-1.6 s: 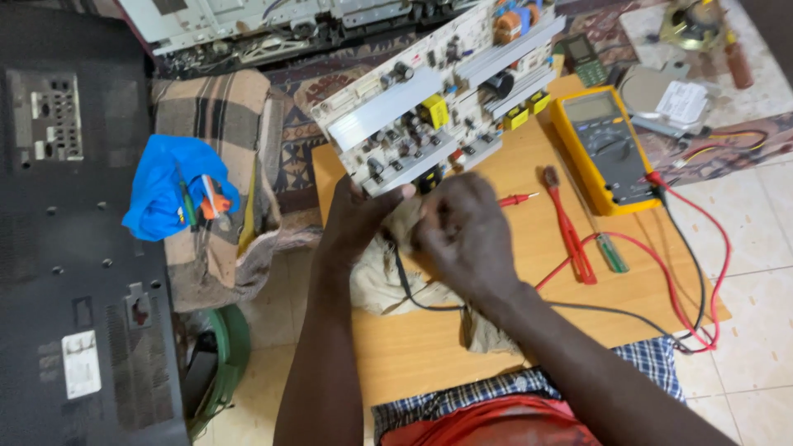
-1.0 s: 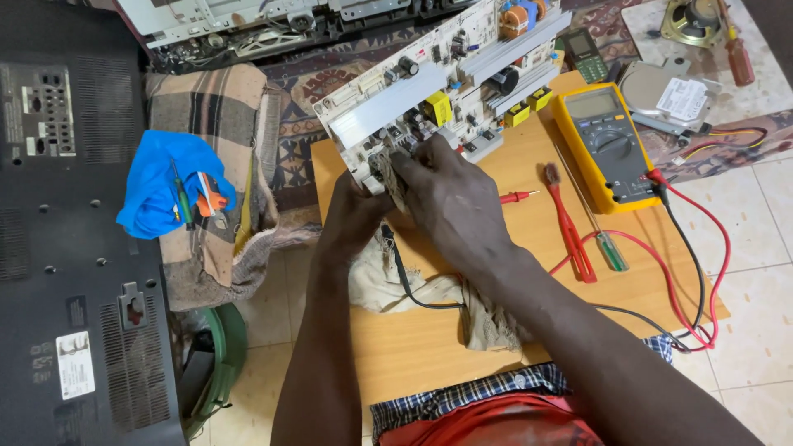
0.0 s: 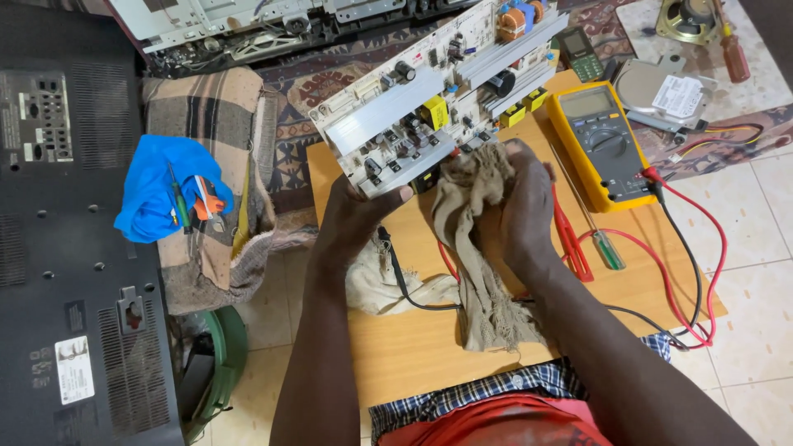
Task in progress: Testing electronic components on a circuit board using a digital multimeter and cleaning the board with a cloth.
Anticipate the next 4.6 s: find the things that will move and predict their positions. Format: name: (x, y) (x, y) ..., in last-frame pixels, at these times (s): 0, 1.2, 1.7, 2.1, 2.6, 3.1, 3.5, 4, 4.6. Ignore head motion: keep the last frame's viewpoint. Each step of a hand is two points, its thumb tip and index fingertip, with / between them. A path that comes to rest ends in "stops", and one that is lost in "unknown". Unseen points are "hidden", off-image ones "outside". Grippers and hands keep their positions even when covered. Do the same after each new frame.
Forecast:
long frayed grey-beige rag: (471, 254) (469, 243) (467, 245) (466, 247) (465, 248) (473, 304) (472, 308) (472, 329) (469, 261)
right hand: (502, 161)/(471, 168) (451, 164)/(449, 113) (429, 151)/(436, 132) (423, 145)/(438, 143) (429, 147)/(446, 145) (428, 155)/(446, 141) (425, 162)/(449, 129) (408, 168)/(421, 163) (434, 160)/(423, 152)

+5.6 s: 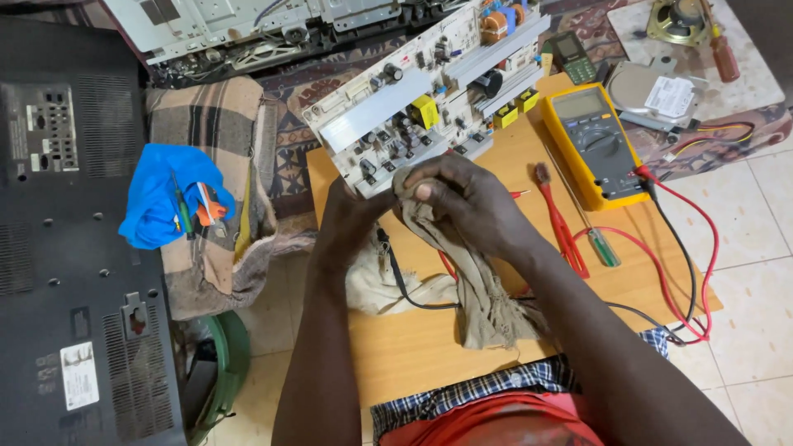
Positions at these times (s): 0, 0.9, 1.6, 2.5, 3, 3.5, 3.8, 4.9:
long frayed grey-beige rag: (466, 263) (477, 302) (474, 251) (474, 251) (473, 252) (473, 257) (481, 298) (471, 252)
left hand: (413, 187)/(400, 155) (420, 186)/(408, 165) (410, 186)/(392, 153) (405, 186)/(386, 152) (403, 184)/(384, 150) (405, 186)/(387, 154) (400, 190)/(387, 159) (415, 196)/(404, 172)
right hand: (418, 194)/(407, 186) (396, 181)/(393, 171) (468, 143)/(473, 144) (485, 154)/(480, 145) (473, 156)/(476, 157) (483, 157)/(476, 161) (418, 215)/(415, 206) (441, 151)/(434, 145)

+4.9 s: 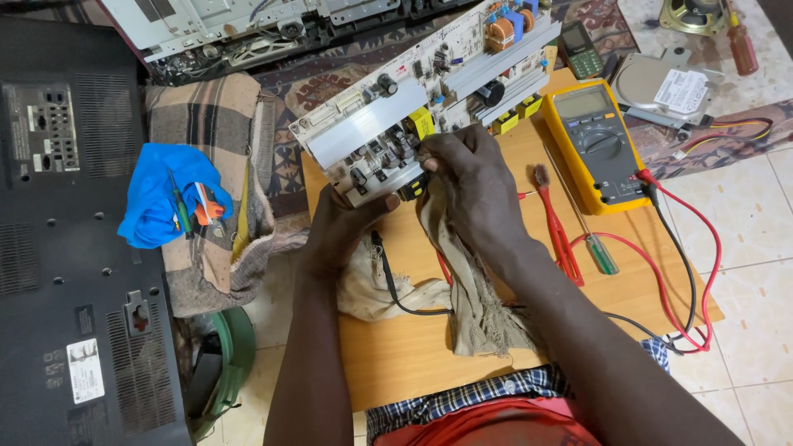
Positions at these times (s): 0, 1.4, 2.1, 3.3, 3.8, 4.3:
long frayed grey-beige rag: (462, 260) (473, 317) (469, 333) (462, 257) (467, 340) (467, 278)
left hand: (406, 201)/(395, 176) (419, 197)/(403, 186) (393, 193)/(399, 179) (387, 207)/(394, 190) (388, 209)/(392, 193) (407, 205)/(400, 179)
right hand: (432, 156)/(425, 149) (409, 172)/(413, 161) (383, 193)/(376, 168) (354, 217)/(346, 205) (353, 214)/(353, 195) (413, 196)/(418, 205)

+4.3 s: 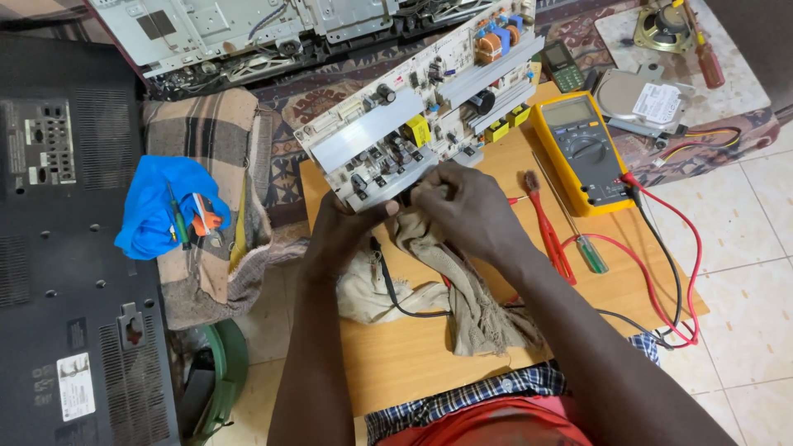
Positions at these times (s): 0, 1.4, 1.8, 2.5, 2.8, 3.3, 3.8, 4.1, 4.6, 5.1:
long frayed grey-beige rag: (463, 278) (457, 259) (467, 333) (460, 268) (459, 264) (460, 266) (458, 265) (458, 265) (461, 265) (465, 253)
left hand: (404, 210)/(396, 186) (394, 204)/(395, 192) (400, 205)/(397, 194) (395, 203)/(380, 169) (395, 203)/(379, 168) (397, 201)/(380, 165) (397, 198)/(382, 159) (398, 199)/(379, 161) (398, 199)/(378, 160) (395, 201)/(380, 166)
right hand: (410, 199)/(414, 209) (349, 213)/(351, 204) (355, 214)/(356, 204) (463, 164)/(465, 170) (460, 168)/(464, 169) (449, 170)/(456, 171) (453, 171)/(457, 169) (455, 175)/(455, 170) (458, 173)/(461, 163) (445, 136)/(451, 128)

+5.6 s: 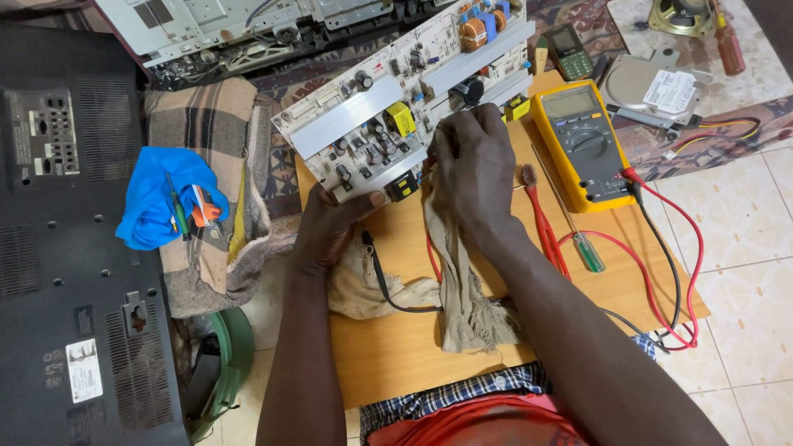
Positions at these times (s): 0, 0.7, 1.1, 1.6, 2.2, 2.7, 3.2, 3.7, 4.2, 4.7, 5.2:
white circuit board with heatsinks: (406, 107) (405, 105) (405, 106) (407, 106) (404, 105) (413, 107) (406, 105) (408, 104) (409, 105) (393, 107) (385, 110)
left hand: (387, 197)/(376, 166) (387, 196)/(372, 161) (392, 197)/(376, 165) (392, 197)/(377, 163) (390, 195)/(374, 160) (396, 199)/(380, 164) (392, 194)/(378, 160) (395, 196)/(382, 161) (390, 197)/(377, 161) (378, 199)/(360, 157) (366, 198)/(344, 155)
right hand: (439, 129)/(443, 126) (457, 129)/(461, 123) (438, 137)/(451, 126) (451, 137)/(457, 139) (437, 141)/(451, 125) (449, 146)/(463, 142) (428, 137)/(431, 123) (436, 132)/(421, 121) (480, 131)/(483, 122) (498, 113)/(497, 114) (424, 133)/(443, 125)

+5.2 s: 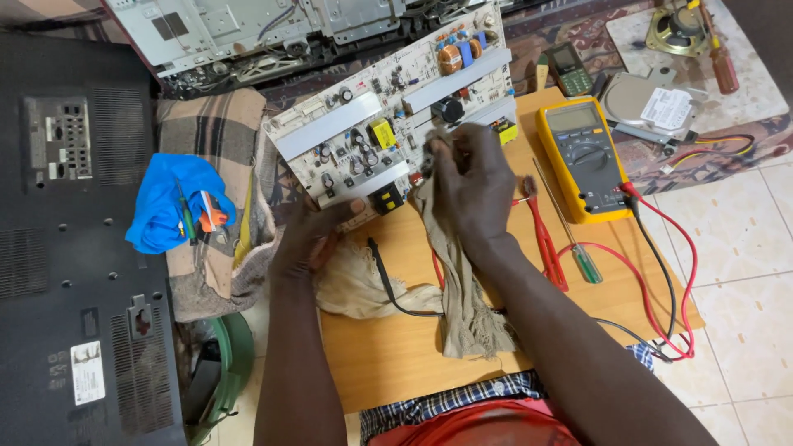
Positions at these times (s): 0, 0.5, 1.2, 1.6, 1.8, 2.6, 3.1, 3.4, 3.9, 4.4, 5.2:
long frayed grey-beige rag: (454, 256) (456, 263) (453, 261) (456, 258) (457, 256) (457, 252) (456, 253) (456, 254) (455, 249) (459, 233) (461, 230)
left hand: (372, 207)/(352, 165) (375, 210)/(357, 169) (386, 200)/(367, 190) (374, 206)/(357, 166) (372, 204)/(354, 163) (365, 199)/(346, 159) (358, 195)/(342, 157) (359, 192)/(347, 158) (361, 195)/(347, 159) (364, 194)/(349, 156) (360, 197)/(354, 166)
right hand: (429, 146)/(448, 138) (442, 158)/(446, 155) (439, 166)/(441, 162) (492, 149)/(486, 159) (484, 142)/(481, 159) (465, 146)/(474, 141) (467, 148)/(472, 142) (466, 148)/(470, 143) (472, 140)/(472, 138) (455, 122)/(462, 100) (472, 107)/(467, 109)

